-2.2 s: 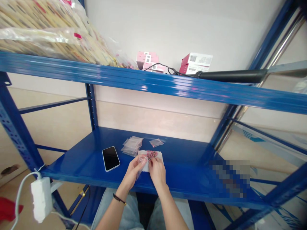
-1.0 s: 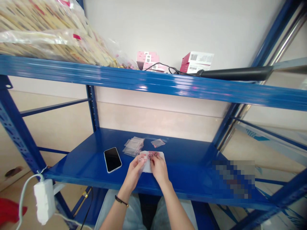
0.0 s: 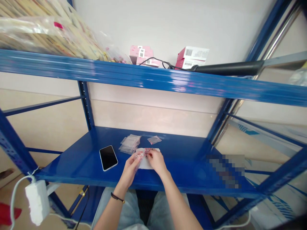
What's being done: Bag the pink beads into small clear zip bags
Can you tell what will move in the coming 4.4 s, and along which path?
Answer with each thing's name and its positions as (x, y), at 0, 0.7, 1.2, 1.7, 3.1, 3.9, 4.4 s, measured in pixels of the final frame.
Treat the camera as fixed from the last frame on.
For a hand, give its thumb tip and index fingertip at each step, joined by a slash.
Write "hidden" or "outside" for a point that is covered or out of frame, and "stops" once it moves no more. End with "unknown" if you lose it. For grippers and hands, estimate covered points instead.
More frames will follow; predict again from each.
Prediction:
right hand: (149, 154)/(147, 157) (149, 147)/(146, 149) (150, 155)/(147, 155) (149, 155)/(147, 155) (146, 150)/(143, 152) (151, 156)/(148, 156) (150, 155)/(147, 155)

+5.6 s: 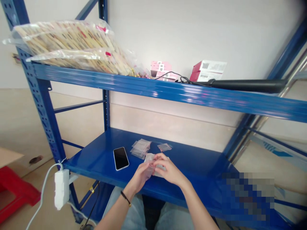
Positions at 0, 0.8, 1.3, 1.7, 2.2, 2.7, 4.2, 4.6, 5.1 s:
small clear zip bag with pink beads: (149, 164) (154, 199) (156, 205) (159, 208) (156, 203) (156, 212) (166, 147) stops
small clear empty zip bag: hidden hidden hidden hidden hidden hidden hidden (149, 144) (157, 185)
left hand: (150, 163)/(156, 165) (154, 187)/(154, 192) (159, 192)/(157, 199) (159, 195)/(156, 204) (156, 192)/(155, 198) (158, 198)/(153, 208) unknown
right hand: (157, 168)/(153, 170) (162, 190)/(163, 198) (162, 196)/(165, 204) (160, 196)/(165, 206) (161, 192)/(165, 202) (158, 201)/(167, 209) (176, 147)/(174, 146) (167, 153)/(161, 148) (166, 190)/(158, 185)

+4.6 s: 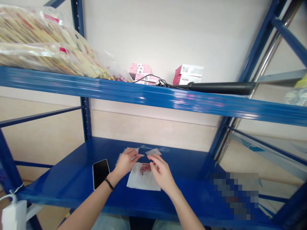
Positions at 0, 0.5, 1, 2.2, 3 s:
small clear empty zip bag: (134, 153) (141, 204) (140, 211) (133, 224) (136, 173)
left hand: (139, 156)/(138, 159) (141, 196)/(140, 205) (141, 208)/(141, 210) outside/(145, 209) (134, 172)/(139, 167)
right hand: (153, 163)/(147, 157) (151, 209)/(142, 205) (148, 222)/(138, 213) outside (150, 170)/(147, 170)

